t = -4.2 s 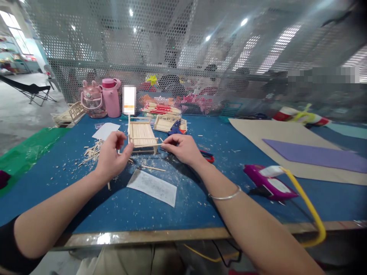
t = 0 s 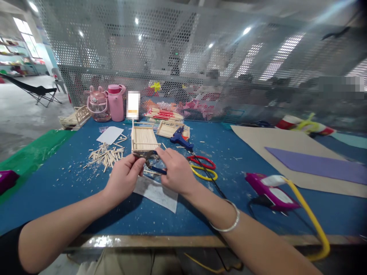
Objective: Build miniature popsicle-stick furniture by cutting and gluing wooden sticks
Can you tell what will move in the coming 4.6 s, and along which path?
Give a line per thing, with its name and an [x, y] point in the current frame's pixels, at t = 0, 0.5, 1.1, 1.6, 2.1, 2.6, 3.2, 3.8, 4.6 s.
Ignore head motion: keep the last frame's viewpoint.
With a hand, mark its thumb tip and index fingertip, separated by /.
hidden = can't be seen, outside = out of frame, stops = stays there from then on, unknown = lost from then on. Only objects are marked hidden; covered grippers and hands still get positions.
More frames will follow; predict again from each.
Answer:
thin wooden stick: hidden [140, 160] [139, 159] [145, 161] hidden hidden hidden [147, 165] hidden
blue-handled cutting pliers: [151, 160] [159, 155] [179, 156] [176, 157] [173, 176] stops
scissors with red and yellow handles: [200, 166] [200, 166] [200, 166] [200, 166] [200, 166] [195, 168] [192, 167] [183, 149] [169, 163]
left hand: [143, 158]/[141, 172] [145, 162]/[142, 169] [143, 160]/[145, 160] [146, 160]/[151, 163] [150, 164]/[153, 171] [152, 168]/[154, 176] [156, 186]/[151, 198] [154, 169]/[149, 180] [145, 155]/[132, 162]
right hand: [162, 171]/[153, 150] [165, 170]/[148, 154] [190, 161]/[188, 148] [189, 165]/[181, 149] [173, 172]/[179, 162] [187, 165]/[190, 167] [190, 165]/[191, 167] [180, 144]/[181, 145] [176, 180]/[154, 162]

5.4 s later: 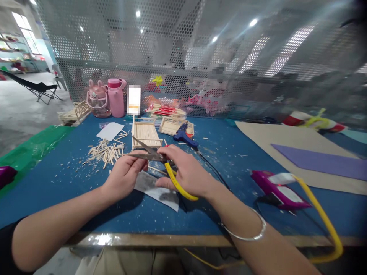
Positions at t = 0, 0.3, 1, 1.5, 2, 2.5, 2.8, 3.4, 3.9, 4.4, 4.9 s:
thin wooden stick: hidden hidden hidden hidden hidden hidden hidden [146, 163] [147, 156] [155, 170] [147, 156]
scissors with red and yellow handles: [164, 163] [161, 163] [158, 168] [161, 163] [162, 166] [163, 167] [162, 168] [169, 161] [176, 155] [176, 159] [166, 164]
left hand: [146, 155]/[148, 168] [147, 157]/[149, 167] [145, 159]/[151, 168] [145, 157]/[148, 160] [144, 161]/[148, 164] [145, 159]/[148, 164] [146, 155]/[149, 160] [148, 152]/[142, 152] [142, 150]/[139, 153] [161, 172]/[162, 175] [150, 156]/[151, 158]
right hand: [152, 184]/[155, 156] [150, 188]/[153, 156] [153, 172]/[152, 167] [149, 185]/[154, 156] [149, 186]/[154, 157] [150, 181]/[154, 160] [149, 189]/[149, 162] [152, 168]/[154, 160] [159, 158]/[161, 150] [159, 166]/[159, 154] [156, 190]/[153, 162]

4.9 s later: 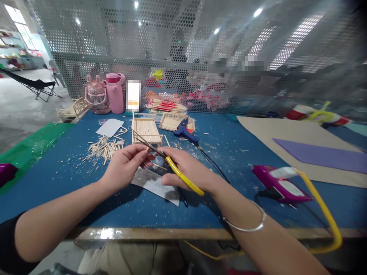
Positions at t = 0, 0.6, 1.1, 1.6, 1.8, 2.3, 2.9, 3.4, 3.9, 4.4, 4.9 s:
thin wooden stick: [147, 151] [149, 151] [149, 149] [147, 150] [146, 151] [145, 152] [139, 150] [141, 145] [142, 143] [144, 137] [145, 137]
scissors with red and yellow handles: [166, 159] [167, 160] [165, 158] [165, 160] [165, 160] [212, 162] [204, 163] stops
left hand: [150, 152]/[151, 154] [149, 153]/[152, 160] [148, 152]/[151, 158] [147, 154]/[152, 160] [151, 154]/[151, 160] [143, 142]/[138, 145] [144, 146]/[140, 146] [143, 144]/[138, 146] [143, 144]/[139, 145] [131, 143]/[135, 138] [138, 141]/[138, 141]
right hand: [157, 185]/[153, 158] [158, 194]/[151, 157] [154, 190]/[151, 154] [152, 179]/[153, 157] [152, 175]/[155, 160] [206, 167]/[207, 160] [193, 142]/[190, 137] [143, 132]/[147, 122] [145, 146]/[142, 144] [153, 140]/[154, 142] [153, 141]/[150, 144]

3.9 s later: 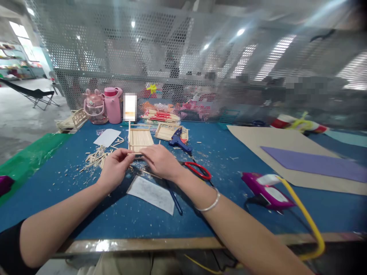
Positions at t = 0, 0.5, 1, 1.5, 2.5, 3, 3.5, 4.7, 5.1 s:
thin wooden stick: [137, 154] [139, 147] [140, 147] [144, 148] [143, 148] [143, 149] [144, 161] [145, 153] [145, 154]
black glue gun power cord: [201, 175] [201, 175] [201, 175] [204, 181] [209, 189] [223, 184] hidden [228, 196] [228, 196]
left hand: [138, 155]/[135, 156] [127, 153]/[131, 148] [133, 151]/[134, 151] [134, 151]/[134, 152] [133, 150]/[134, 151] [133, 150]/[133, 151] [132, 157]/[132, 161] [134, 156]/[133, 160] [133, 158]/[134, 159]
right hand: [140, 157]/[137, 154] [148, 150]/[149, 152] [147, 151]/[146, 154] [154, 151]/[151, 148] [202, 184]/[201, 173] [232, 186]/[231, 187] [161, 171]/[160, 159] [161, 163]/[162, 164] [154, 160]/[151, 159]

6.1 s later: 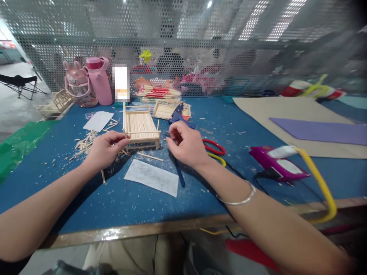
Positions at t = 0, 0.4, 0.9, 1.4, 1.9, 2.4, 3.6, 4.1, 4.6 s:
thin wooden stick: [143, 134] [143, 134] [143, 133] [144, 134] [142, 155] [134, 145] [135, 142] hidden hidden
scissors with red and yellow handles: [213, 152] [213, 152] [213, 152] [213, 152] [213, 152] [199, 148] [161, 147] [154, 153] [154, 154]
left hand: [129, 140]/[129, 141] [129, 140]/[129, 141] [129, 141]/[130, 141] [129, 141]/[130, 141] [136, 151]/[143, 154] [136, 148]/[141, 150] [137, 143]/[144, 149] [139, 149]/[145, 154] [138, 149]/[145, 162]
right hand: [168, 139]/[166, 135] [156, 140]/[152, 139] [155, 139]/[152, 138] [155, 138]/[152, 138] [153, 154]/[152, 155] [197, 146]/[204, 150] [157, 159]/[153, 140] [145, 177]/[147, 146] [145, 182]/[146, 149]

